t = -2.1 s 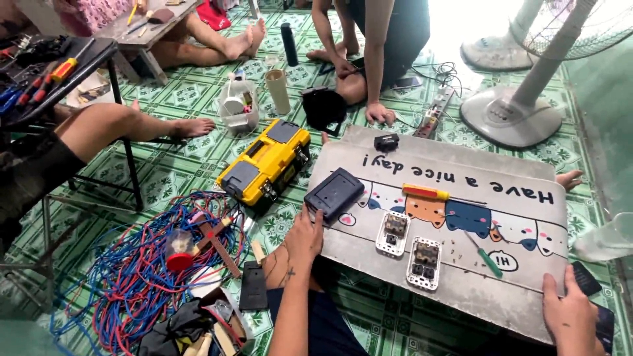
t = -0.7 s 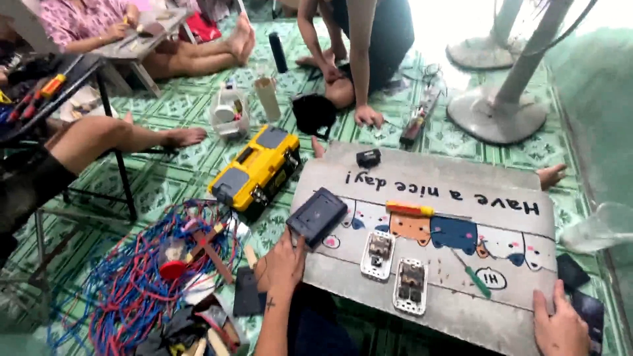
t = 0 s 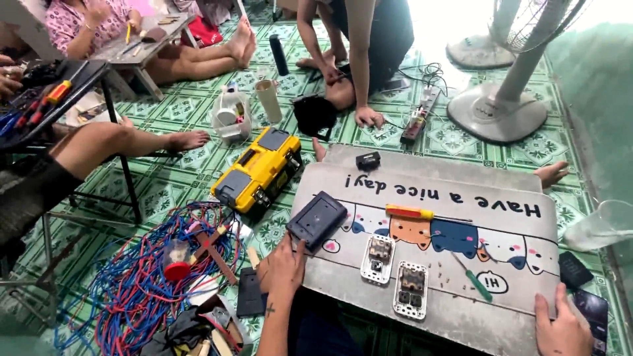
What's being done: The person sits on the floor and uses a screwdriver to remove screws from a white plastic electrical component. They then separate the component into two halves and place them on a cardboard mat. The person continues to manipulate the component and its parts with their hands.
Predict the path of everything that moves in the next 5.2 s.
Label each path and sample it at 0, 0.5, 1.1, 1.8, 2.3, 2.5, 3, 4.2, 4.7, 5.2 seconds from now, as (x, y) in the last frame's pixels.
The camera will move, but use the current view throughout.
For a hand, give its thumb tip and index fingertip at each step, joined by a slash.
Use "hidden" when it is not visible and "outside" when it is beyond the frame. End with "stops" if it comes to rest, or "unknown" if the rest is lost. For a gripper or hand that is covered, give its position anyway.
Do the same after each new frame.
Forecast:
white socket plate with small switch module: (378, 258) (378, 258) (378, 258) (378, 258) (386, 245) (386, 244) (409, 242) (372, 236) (365, 243) (365, 243)
white socket plate with large dark modules: (410, 290) (410, 290) (410, 290) (408, 268) (406, 276) (406, 276) (406, 276) (406, 276) (403, 271) (416, 266)
left hand: (302, 240)/(286, 231) (300, 245)/(287, 237) (351, 266)/(331, 240) (411, 299)/(402, 259) (381, 266)/(362, 238) (380, 267)/(364, 239) (397, 267)/(388, 232) (374, 245)/(359, 227) (419, 293)/(385, 256) (410, 288)/(405, 248)
right hand: (540, 294)/(563, 284) (539, 302)/(561, 288) (535, 303)/(558, 295) (470, 289)/(474, 283) (472, 290)/(475, 283) (472, 291)/(475, 283) (475, 294)/(477, 283) (476, 289)/(478, 279) (472, 287)/(473, 276) (472, 291)/(474, 282)

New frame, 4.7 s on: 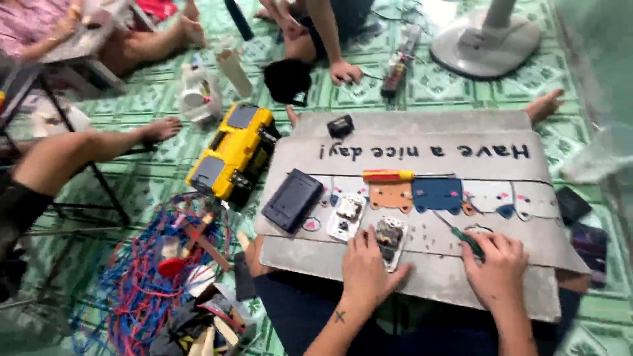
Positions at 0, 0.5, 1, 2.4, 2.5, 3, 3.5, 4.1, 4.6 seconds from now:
white socket plate with large dark modules: (389, 242) (393, 242) (396, 259) (383, 246) (384, 245) (375, 244) (322, 204) (308, 141) (317, 147)
left hand: (408, 262)/(370, 228) (393, 262)/(382, 224) (403, 292)/(379, 247) (397, 278)/(371, 232) (395, 274)/(374, 228) (381, 266)/(375, 232) (329, 212)/(326, 192) (304, 140)/(303, 143) (309, 142)/(309, 142)
right hand: (464, 246)/(465, 234) (464, 251)/(465, 241) (464, 251)/(466, 239) (445, 253)/(451, 237) (424, 265)/(435, 249) (404, 257)/(398, 247) (470, 239)/(471, 221) (475, 242)/(475, 226) (474, 242)/(473, 229)

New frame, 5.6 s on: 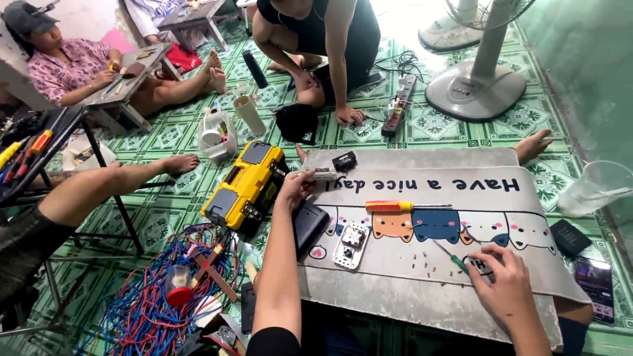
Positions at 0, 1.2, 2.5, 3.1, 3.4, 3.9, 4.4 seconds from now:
white socket plate with large dark modules: (322, 176) (322, 175) (331, 167) (350, 200) (357, 201) (369, 236) (377, 264)
left hand: (315, 170)/(315, 172) (316, 168)/(316, 173) (333, 176)/(307, 154) (346, 213)/(331, 183) (352, 216)/(333, 182) (367, 261)/(344, 220) (373, 291)/(354, 252)
right hand: (468, 269)/(470, 257) (470, 268)/(471, 257) (466, 270)/(469, 259) (463, 273)/(468, 260) (459, 276)/(465, 264) stops

